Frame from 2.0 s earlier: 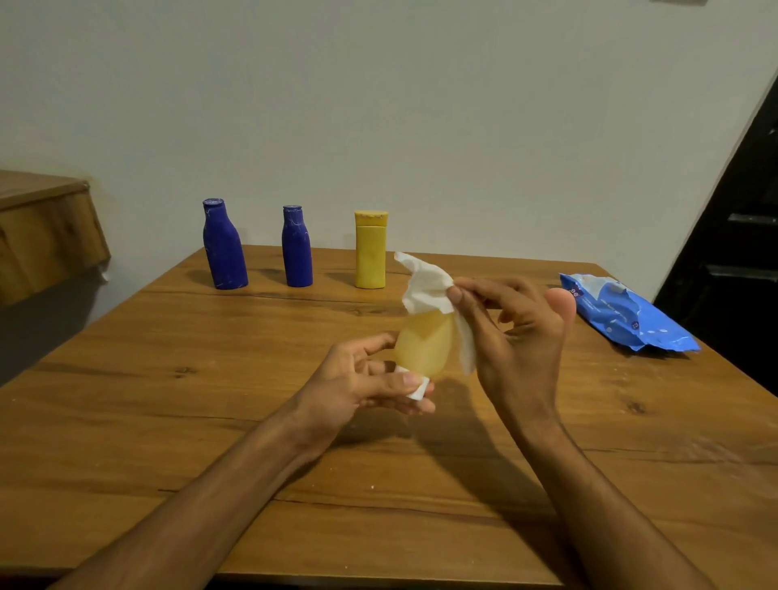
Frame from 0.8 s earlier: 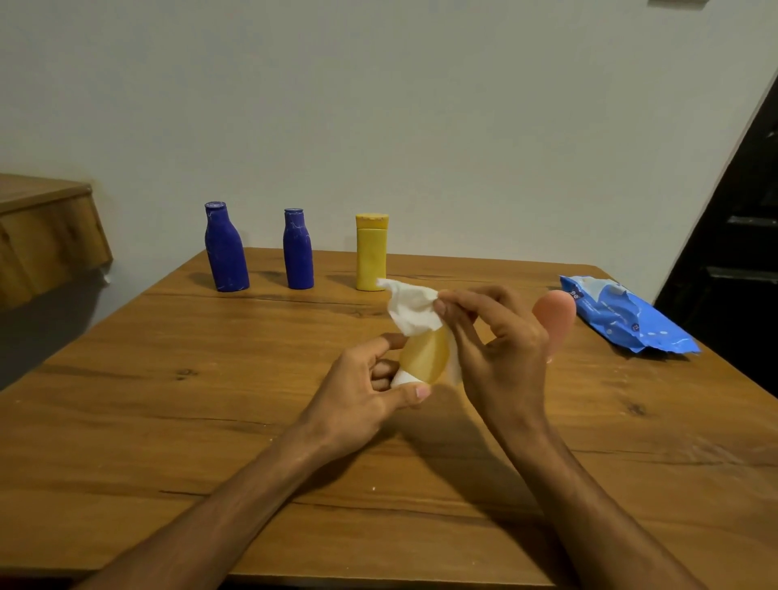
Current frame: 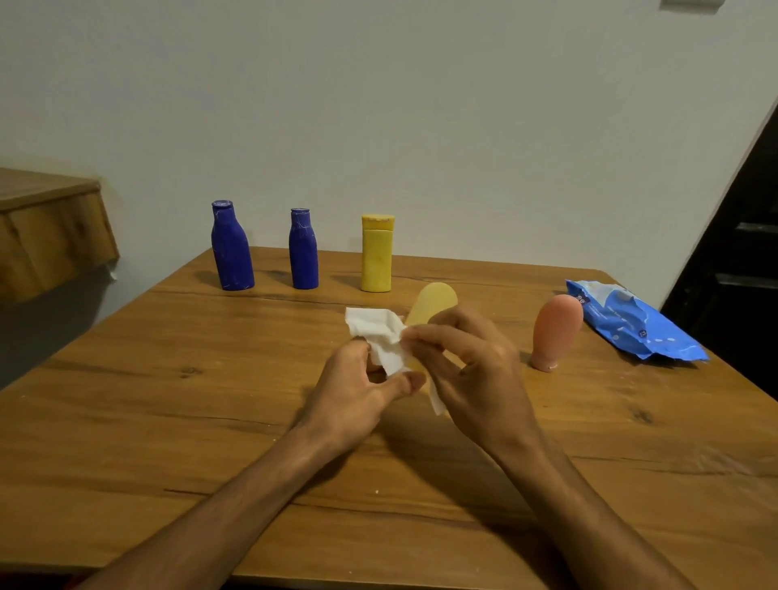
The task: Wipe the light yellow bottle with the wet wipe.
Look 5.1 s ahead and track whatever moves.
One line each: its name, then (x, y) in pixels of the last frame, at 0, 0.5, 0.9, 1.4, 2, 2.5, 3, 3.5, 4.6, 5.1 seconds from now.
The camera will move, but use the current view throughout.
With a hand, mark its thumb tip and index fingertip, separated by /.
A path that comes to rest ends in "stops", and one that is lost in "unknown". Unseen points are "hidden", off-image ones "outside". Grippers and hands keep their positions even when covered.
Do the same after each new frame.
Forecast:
light yellow squeeze bottle with white cap: (427, 316) (420, 323) (397, 295) (391, 295) (378, 288) (385, 288) stops
white wet wipe: (383, 336) (419, 313) (408, 337) (412, 349) (401, 346) (383, 366) (384, 363) (382, 358) (396, 361) (401, 360)
left hand: (423, 376)/(413, 348) (424, 369)/(410, 325) (397, 342)/(399, 317) (393, 339)/(399, 317) (381, 332)/(389, 312) (381, 325)/(389, 316) (386, 329)/(397, 317) (385, 327)/(397, 316) (381, 327)/(394, 316) (390, 331)/(396, 313)
right hand: (412, 346)/(407, 327) (435, 317)/(436, 300) (416, 331)/(415, 319) (410, 337)/(413, 328) (402, 345)/(400, 331) (419, 356)/(400, 334) (413, 338)/(408, 325) (401, 343)/(413, 334) (402, 347)/(405, 319) (412, 337)/(413, 320)

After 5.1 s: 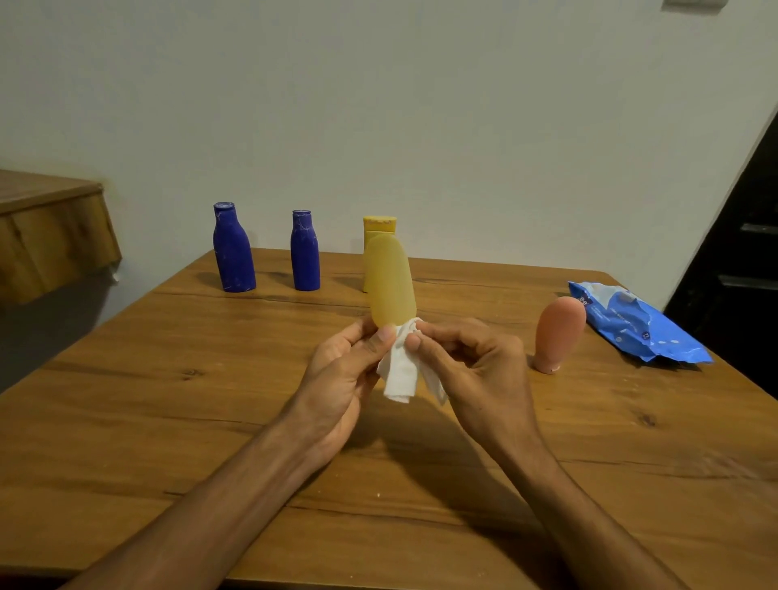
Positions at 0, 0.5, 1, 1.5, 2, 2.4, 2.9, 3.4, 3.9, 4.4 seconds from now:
light yellow squeeze bottle with white cap: (391, 287) (392, 288) (397, 290) (393, 288) (396, 293) (401, 295) (409, 305) (413, 309) (423, 344) (425, 356)
white wet wipe: (404, 362) (407, 360) (405, 363) (401, 362) (412, 356) (421, 352) (422, 357) (410, 349) (422, 349) (429, 336)
left hand: (393, 334)/(399, 315) (392, 333)/(392, 307) (396, 333)/(399, 313) (390, 329)/(398, 311) (392, 334)/(408, 318) (397, 338)/(414, 321) (407, 354)/(418, 330) (412, 365)/(423, 340) (423, 391)/(432, 364) (429, 398)/(436, 366)
right hand: (414, 339)/(416, 323) (418, 336)/(417, 319) (416, 336)/(419, 320) (413, 339)/(413, 323) (423, 329)/(425, 313) (430, 331)/(430, 309) (423, 338)/(424, 314) (409, 349)/(414, 320) (423, 338)/(432, 315) (436, 322)/(440, 304)

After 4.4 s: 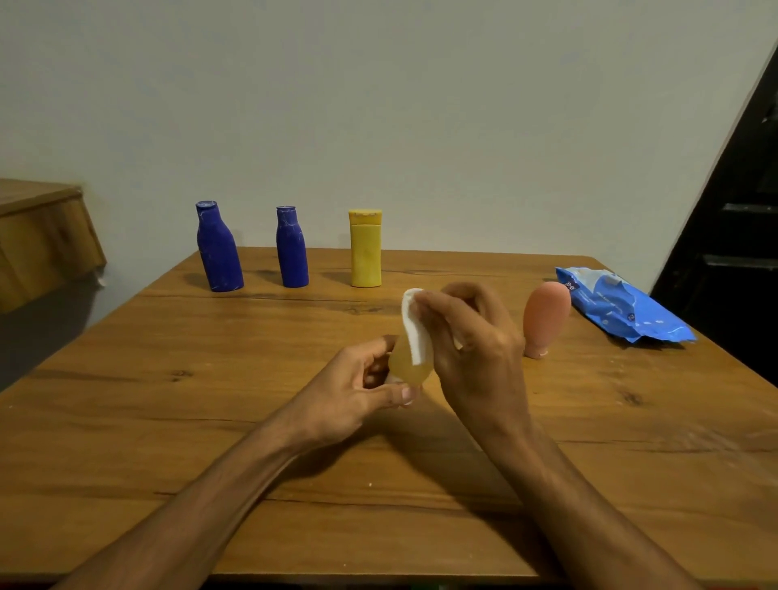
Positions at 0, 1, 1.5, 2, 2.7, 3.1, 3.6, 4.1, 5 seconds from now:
light yellow squeeze bottle with white cap: (412, 346) (386, 305) (398, 317) (410, 342) (407, 316) (410, 317) (408, 347) (400, 320) (379, 303)
white wet wipe: (415, 326) (414, 336) (425, 327) (432, 325) (385, 354) (401, 339) (418, 327) (430, 329) (411, 352)
left hand: (417, 387)/(424, 355) (391, 344)/(407, 323) (409, 353)/(418, 336) (417, 381)/(423, 358) (400, 375)/(413, 350) (415, 378)/(417, 343) (415, 390)/(413, 334) (408, 360)/(410, 330) (388, 334)/(400, 320)
right hand: (421, 311)/(425, 293) (411, 315)/(412, 296) (422, 308)/(424, 289) (432, 302)/(436, 283) (385, 364)/(380, 342) (399, 337)/(397, 315) (414, 317)/(418, 295) (423, 306)/(426, 292) (399, 332)/(401, 318)

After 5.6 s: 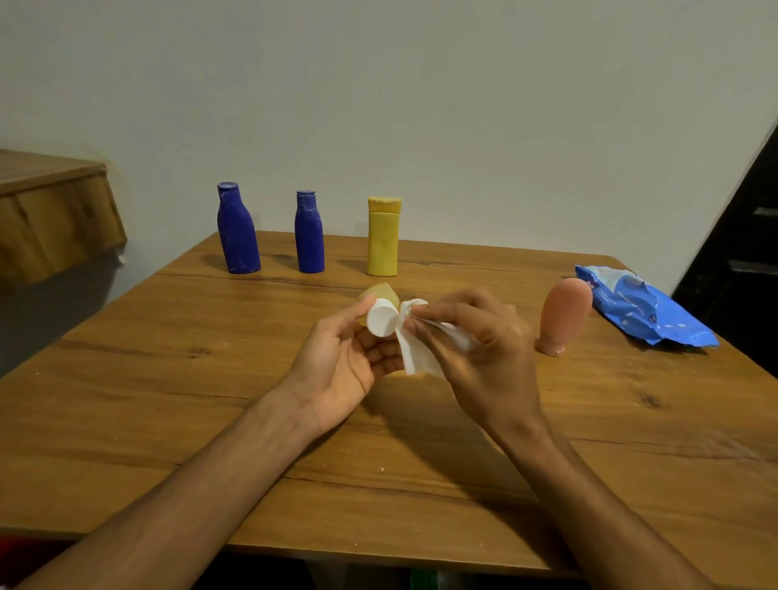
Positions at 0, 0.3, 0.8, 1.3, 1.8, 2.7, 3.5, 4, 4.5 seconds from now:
light yellow squeeze bottle with white cap: (383, 303) (389, 304) (388, 303) (390, 308) (389, 310) (391, 292) (385, 278) (488, 272) (516, 306)
white wet wipe: (417, 341) (403, 345) (401, 343) (397, 344) (403, 345) (408, 353) (430, 342) (496, 348) (533, 367)
left hand: (378, 298)/(405, 306) (390, 308)/(413, 316) (394, 307)/(411, 317) (399, 315)/(412, 327) (396, 315)/(413, 328) (391, 313)/(401, 306) (397, 309)/(389, 288) (491, 311)/(474, 283) (509, 340)/(495, 299)
right hand: (411, 325)/(417, 307) (397, 345)/(400, 324) (389, 342)/(397, 329) (384, 348)/(395, 336) (396, 338)/(406, 328) (400, 343)/(404, 323) (432, 322)/(436, 306) (496, 316)/(499, 308) (535, 339)/(539, 332)

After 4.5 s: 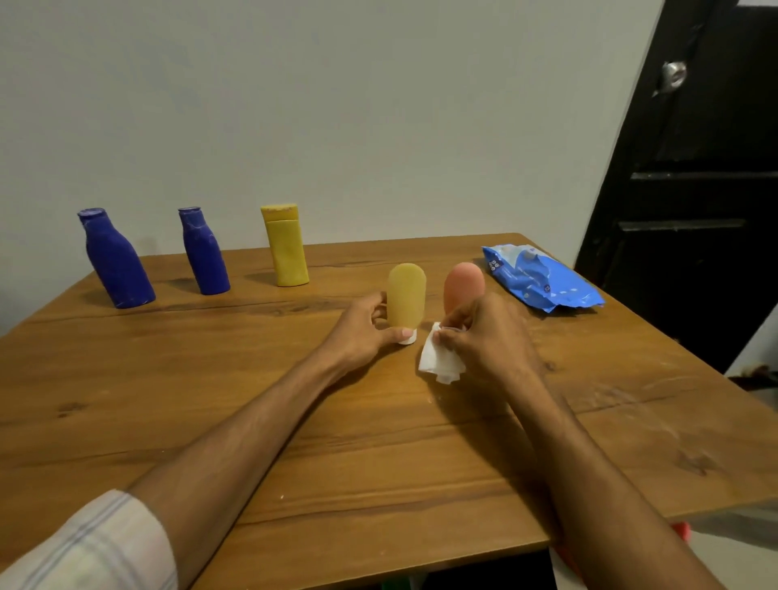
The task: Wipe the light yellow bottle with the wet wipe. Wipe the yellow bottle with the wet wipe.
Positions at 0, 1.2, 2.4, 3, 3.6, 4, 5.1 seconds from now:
light yellow squeeze bottle with white cap: (406, 300) (388, 288) stops
white wet wipe: (440, 355) (359, 355) (290, 309) (281, 289) (277, 332) (274, 352) (268, 352)
yellow flat bottle with yellow cap: (286, 244) (286, 244) (287, 245) (255, 236) (243, 253) (259, 270) (268, 299)
left hand: (416, 332)/(401, 294) (337, 310)/(331, 287) (300, 276)/(278, 248) (272, 258)/(250, 239) (226, 253)/(260, 251) (232, 281)/(278, 281) (217, 293)/(300, 304)
right hand: (437, 328)/(442, 320) (348, 326)/(351, 318) (294, 285)/(298, 283) (285, 264)/(289, 260) (280, 297)/(283, 287) (273, 319)/(276, 302) (263, 355)/(262, 328)

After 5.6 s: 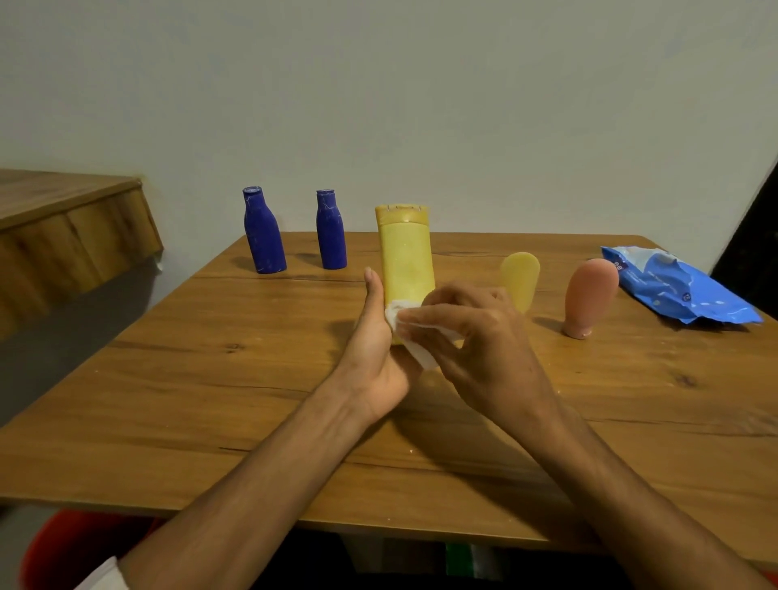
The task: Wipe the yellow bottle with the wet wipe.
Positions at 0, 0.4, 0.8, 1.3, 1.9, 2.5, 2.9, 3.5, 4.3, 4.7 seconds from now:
white wet wipe: (410, 328) (421, 325) (419, 326) (445, 306) (431, 305) (443, 298) (443, 297) (443, 290) (473, 259) (473, 253)
yellow flat bottle with yellow cap: (406, 273) (417, 281) (407, 275) (427, 288) (430, 285) (446, 295) (448, 301) (431, 292) (446, 304) (450, 311)
left hand: (376, 265)/(436, 289) (386, 275)/(438, 294) (376, 272)/(415, 291) (400, 278)/(432, 288) (397, 274)/(439, 289) (411, 283)/(452, 296) (420, 285)/(464, 296) (401, 277)/(445, 287) (428, 282)/(472, 310) (438, 288)/(459, 311)
right hand: (409, 335)/(402, 313) (418, 327)/(416, 306) (415, 331)/(413, 313) (442, 297)/(443, 279) (434, 306)/(430, 284) (447, 302)/(443, 277) (450, 298)/(444, 274) (449, 303)/(444, 271) (481, 267)/(483, 237) (479, 269)/(474, 242)

